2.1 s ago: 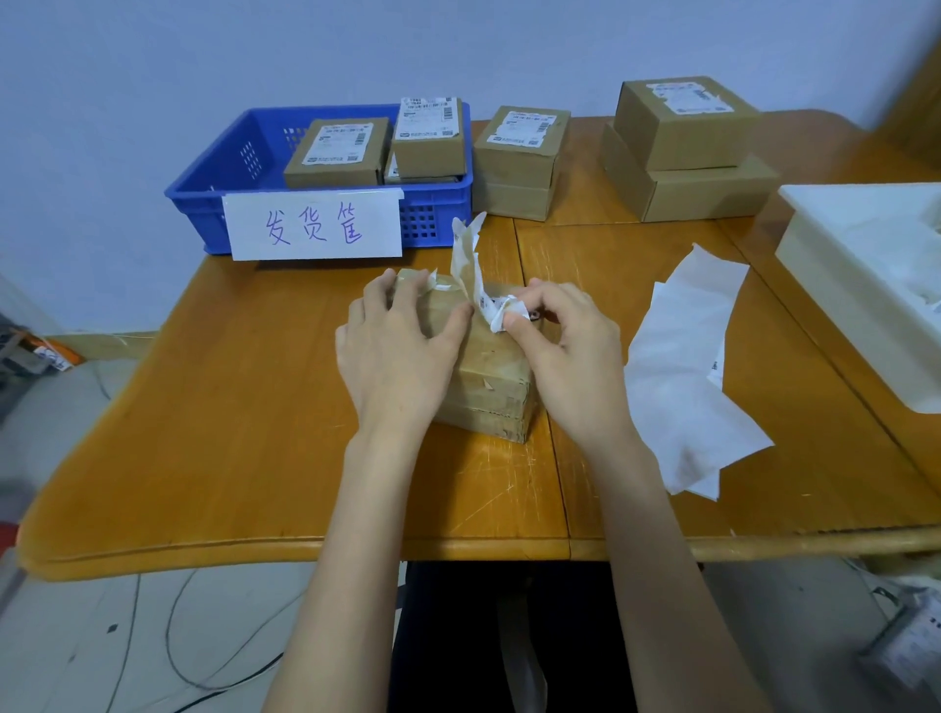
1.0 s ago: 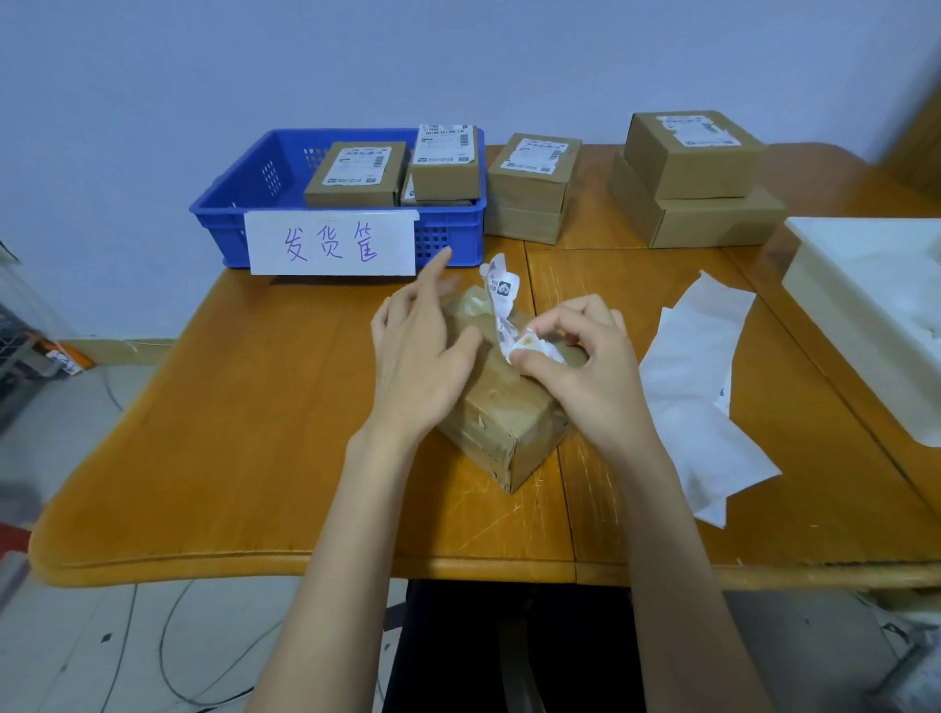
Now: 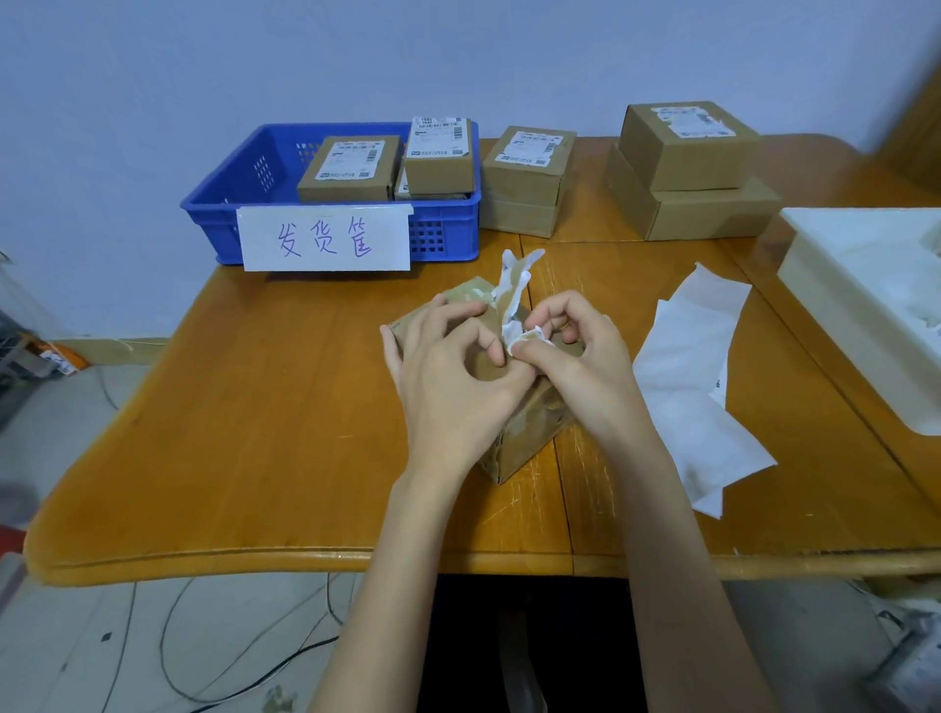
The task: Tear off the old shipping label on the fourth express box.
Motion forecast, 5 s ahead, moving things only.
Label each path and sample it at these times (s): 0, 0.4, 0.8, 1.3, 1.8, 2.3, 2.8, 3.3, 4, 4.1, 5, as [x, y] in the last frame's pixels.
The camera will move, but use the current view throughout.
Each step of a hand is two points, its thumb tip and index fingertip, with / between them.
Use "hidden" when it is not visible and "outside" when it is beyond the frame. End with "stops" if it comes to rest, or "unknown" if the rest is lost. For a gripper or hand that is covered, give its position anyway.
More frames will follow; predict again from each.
left hand: [524, 355]/[502, 370] [528, 350]/[512, 370] [523, 355]/[509, 375] [524, 352]/[508, 361] [519, 351]/[510, 367] [511, 341]/[494, 333] [516, 340]/[498, 339] [521, 344]/[510, 358] [518, 342]/[504, 347] [522, 346]/[505, 350] [514, 370]/[482, 337]
right hand: [514, 342]/[523, 331] [518, 344]/[523, 351] [519, 335]/[520, 338] [525, 333]/[524, 352] [523, 321]/[529, 346] [525, 345]/[532, 350] [537, 314]/[524, 342] [523, 331]/[523, 333] [516, 345]/[521, 333] [508, 336]/[525, 337] [495, 334]/[506, 327]

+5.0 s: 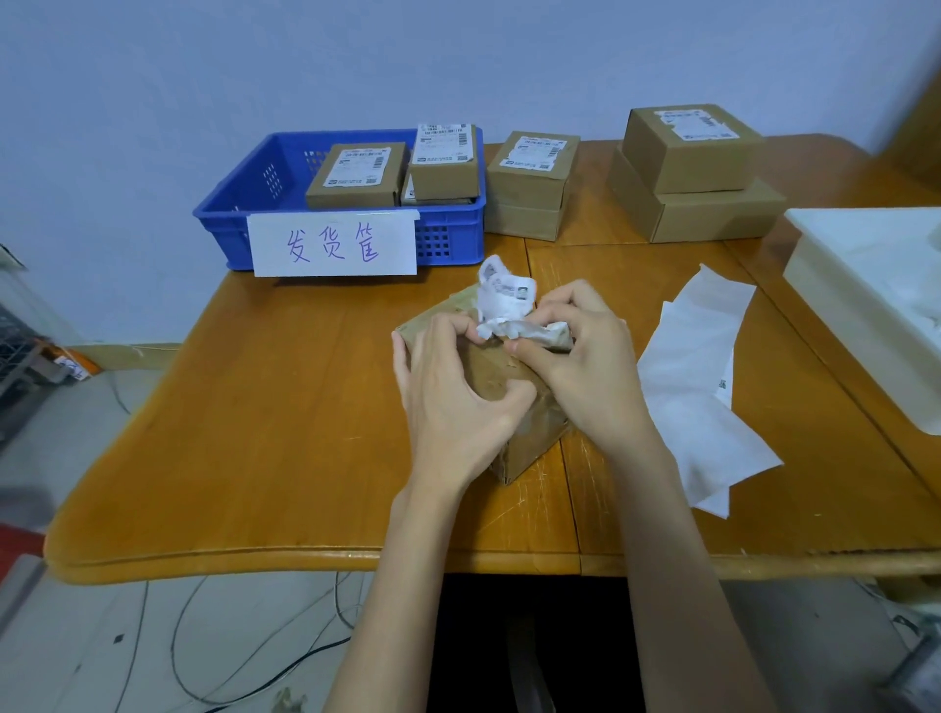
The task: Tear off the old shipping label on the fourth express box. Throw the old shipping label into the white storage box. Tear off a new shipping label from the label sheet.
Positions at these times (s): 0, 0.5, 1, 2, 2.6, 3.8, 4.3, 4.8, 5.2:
worn taped cardboard box: [493, 375] [487, 376] [485, 379] [493, 387] [447, 383] stops
crumpled old shipping label: [512, 312] [521, 323] [500, 328] [521, 298] [612, 271] outside outside hidden hidden
new shipping label: hidden hidden hidden hidden hidden hidden hidden [702, 449] [708, 396]
translucent label backing strip: [701, 387] [701, 387] [701, 387] [701, 387] [701, 387] [701, 387] [701, 387] [672, 423] [679, 352]
left hand: [519, 371]/[488, 339] [518, 370]/[493, 347] [517, 364]/[490, 350] [534, 333]/[504, 301] [588, 257]/[572, 234] [923, 331]/outside [901, 309]/[910, 340] [686, 307]/[696, 298] [681, 291]/[695, 287]
right hand: [500, 336]/[511, 329] [514, 347]/[516, 340] [499, 350]/[512, 341] [521, 328]/[530, 320] [607, 330]/[603, 288] outside outside [706, 447]/[707, 422] [680, 422]/[690, 371]

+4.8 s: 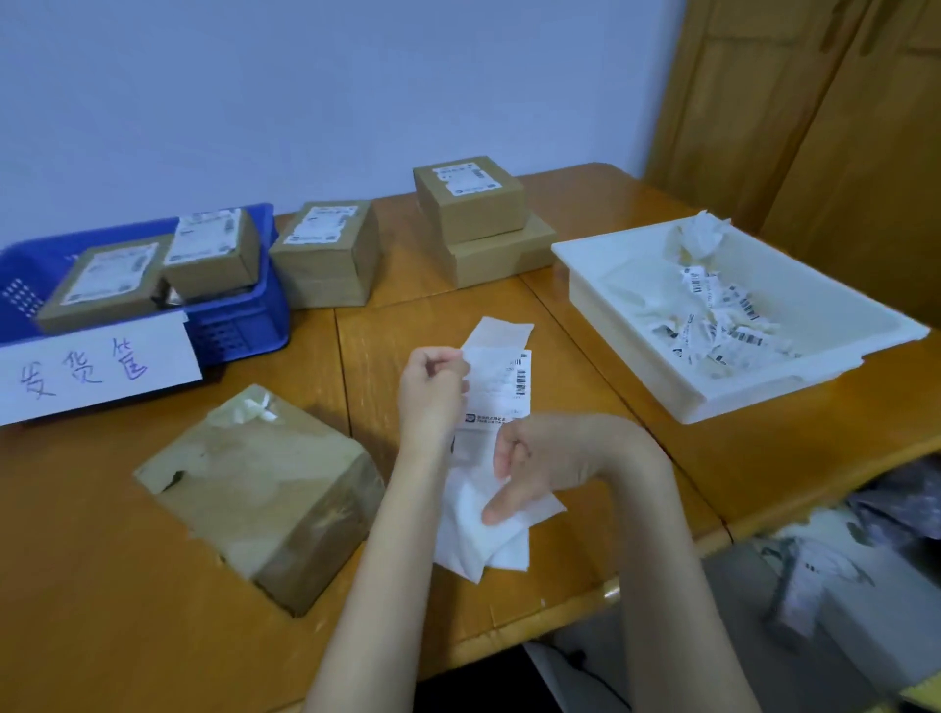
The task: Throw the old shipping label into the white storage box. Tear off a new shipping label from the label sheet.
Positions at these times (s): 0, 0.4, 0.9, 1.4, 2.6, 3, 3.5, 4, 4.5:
new shipping label: [493, 507] [492, 449] [516, 391] [460, 369] [479, 362] [505, 363] [525, 343] [525, 347] [510, 339]
translucent label backing strip: [468, 485] [457, 413] [485, 333] [525, 314] [462, 322] [452, 333] [427, 346] [458, 317] [438, 327]
left hand: [461, 364]/[465, 354] [442, 355]/[451, 350] [533, 426]/[495, 351] [443, 371]/[460, 383] [455, 399]/[463, 376] [459, 404]/[464, 380] [457, 404]/[467, 401] [485, 403]/[468, 434] [480, 401]/[468, 433]
right hand: [488, 509]/[499, 474] [471, 484]/[475, 427] [492, 360]/[492, 370] [507, 373]/[524, 320] [481, 378]/[477, 380] [508, 371]/[501, 378] [522, 363]/[518, 368] [519, 373]/[496, 375] [511, 396]/[498, 405]

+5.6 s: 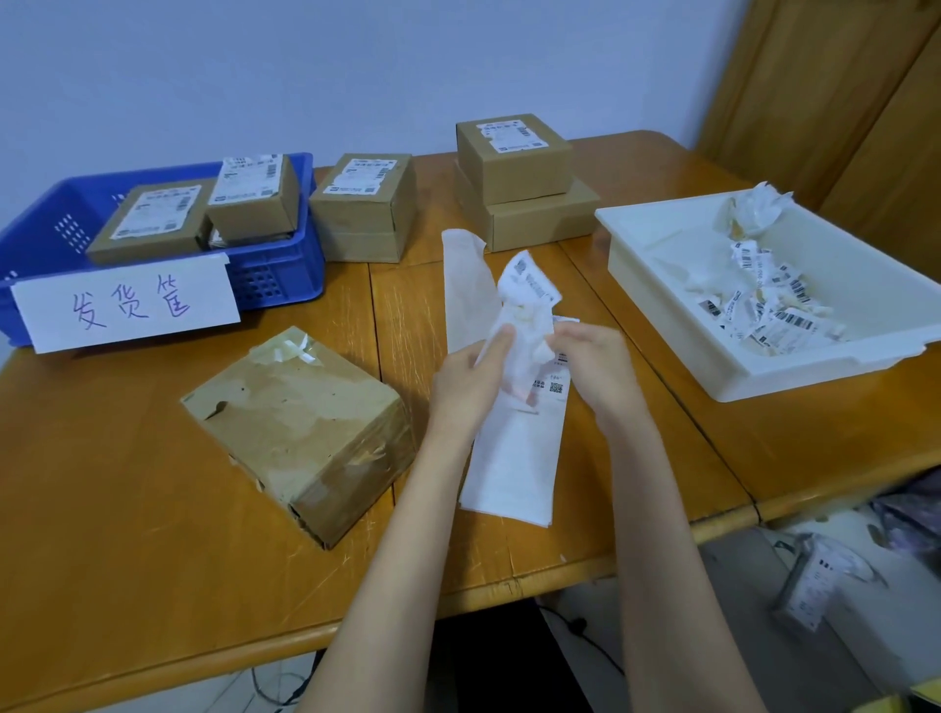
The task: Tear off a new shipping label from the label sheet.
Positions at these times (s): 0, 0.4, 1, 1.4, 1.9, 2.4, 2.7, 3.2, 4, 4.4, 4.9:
new shipping label: [528, 301] [539, 328] [536, 336] [534, 328] [538, 322] [548, 319] [554, 318] [563, 306] stops
translucent label backing strip: [473, 301] [479, 300] [490, 305] [487, 310] [498, 319] [514, 323] [515, 323] [510, 327] [517, 341] [516, 342] [508, 348]
left hand: [512, 331]/[520, 360] [498, 326]/[497, 370] [496, 326]/[497, 369] [485, 331]/[493, 378] [481, 338]/[487, 382] [483, 349]/[493, 390] [483, 346]/[499, 391] [491, 326]/[502, 369] [509, 351]/[507, 376] [511, 354]/[510, 375] [503, 356]/[502, 379]
right hand: [549, 347]/[539, 356] [567, 297]/[522, 332] [523, 323]/[535, 335] [527, 317]/[554, 330] [539, 299]/[559, 314] [546, 303]/[562, 318] [558, 308]/[575, 323] [569, 299]/[581, 312] [552, 290]/[565, 313] [556, 295]/[570, 313] [558, 295]/[574, 314]

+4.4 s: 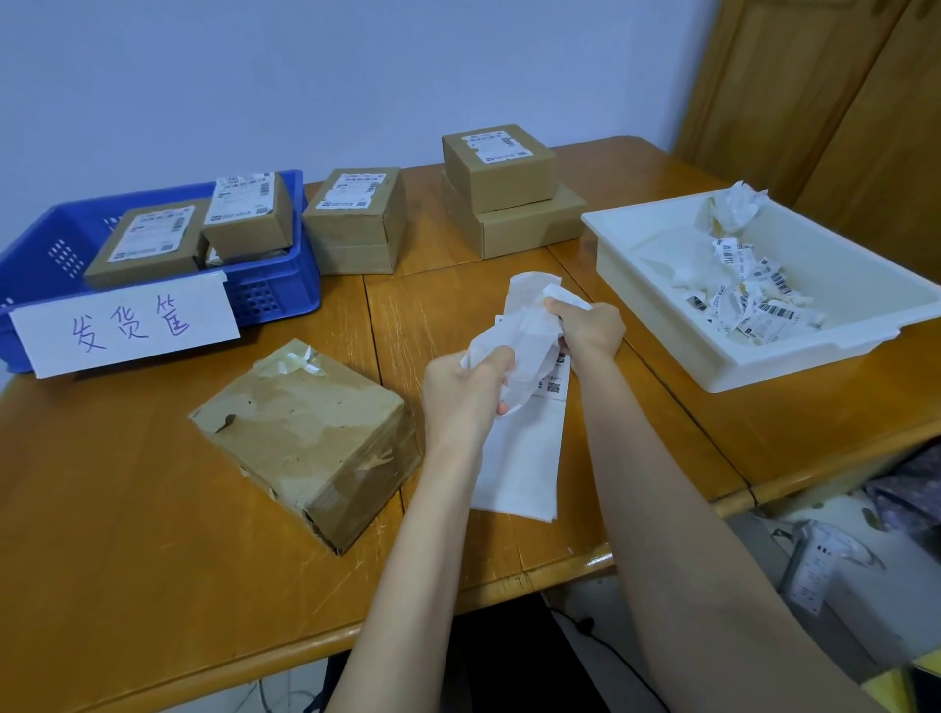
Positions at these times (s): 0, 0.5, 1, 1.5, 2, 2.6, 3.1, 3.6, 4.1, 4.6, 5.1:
new shipping label: [557, 306] [558, 303] [566, 303] [576, 285] [551, 274] [487, 294] [495, 314] [502, 316] [506, 309] [536, 295] [533, 306]
translucent label backing strip: [518, 341] [514, 343] [515, 344] [520, 388] stops
left hand: [508, 356]/[509, 376] [501, 358]/[501, 380] [488, 357]/[484, 387] [516, 368]/[475, 350] [566, 335]/[504, 286] [477, 279]/[492, 281] [472, 318]/[459, 312] [484, 312]/[452, 292] [494, 324]/[450, 300] [491, 289]/[440, 287] [490, 318]/[476, 309]
right hand: [548, 298]/[562, 314] [549, 298]/[567, 315] [563, 298]/[575, 321] [594, 260]/[601, 274] [567, 238]/[579, 265] [491, 314]/[511, 291] [507, 350]/[503, 330] [512, 335]/[506, 325] [520, 323]/[566, 286] [571, 302]/[581, 276] [533, 317]/[552, 245]

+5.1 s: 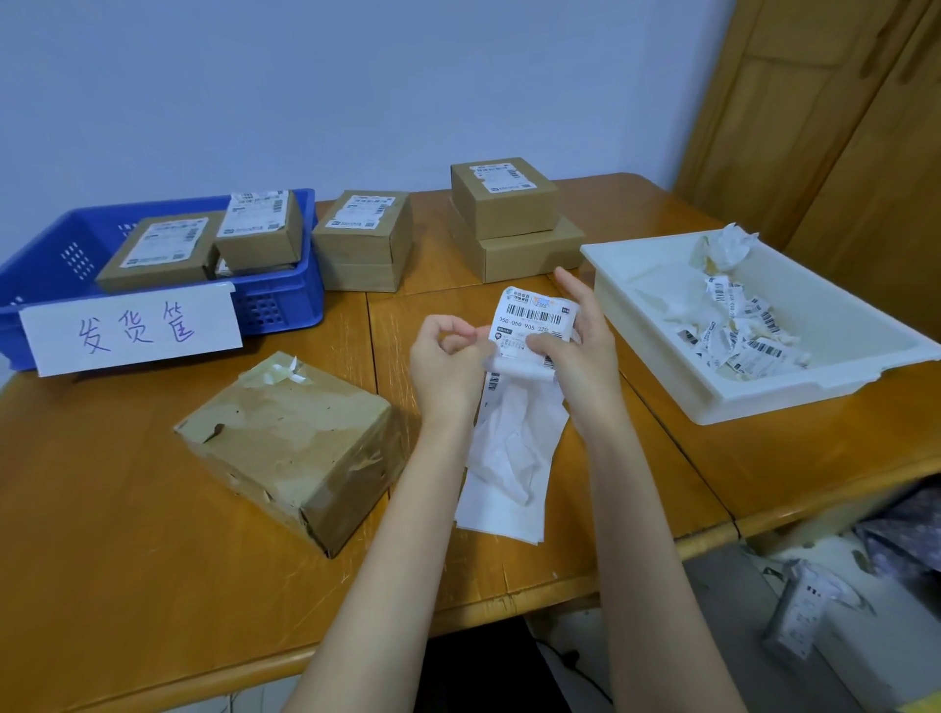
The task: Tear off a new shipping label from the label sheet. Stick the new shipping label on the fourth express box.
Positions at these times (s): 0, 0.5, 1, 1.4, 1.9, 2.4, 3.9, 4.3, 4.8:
worn taped cardboard box: [294, 445] [294, 445] [294, 445] [322, 444] [342, 435] [334, 441] [355, 445] [351, 442] [353, 436]
new shipping label: [529, 332] [520, 310] [413, 300] [295, 327] [308, 344] [307, 357] [319, 388] [315, 392] [316, 396]
left hand: [487, 341]/[474, 332] [507, 314]/[512, 320] [385, 275]/[398, 271] [219, 359]/[181, 350] [231, 338]/[237, 340] [206, 312]/[243, 362] [293, 368]/[289, 337] [295, 370]/[282, 345] [291, 384]/[273, 349]
right hand: [529, 342]/[550, 275] [532, 328]/[533, 320] [438, 328]/[427, 302] [328, 352]/[315, 325] [330, 352]/[353, 329] [341, 373]/[333, 360] [303, 390]/[310, 357] [304, 390]/[313, 357] [320, 393]/[314, 360]

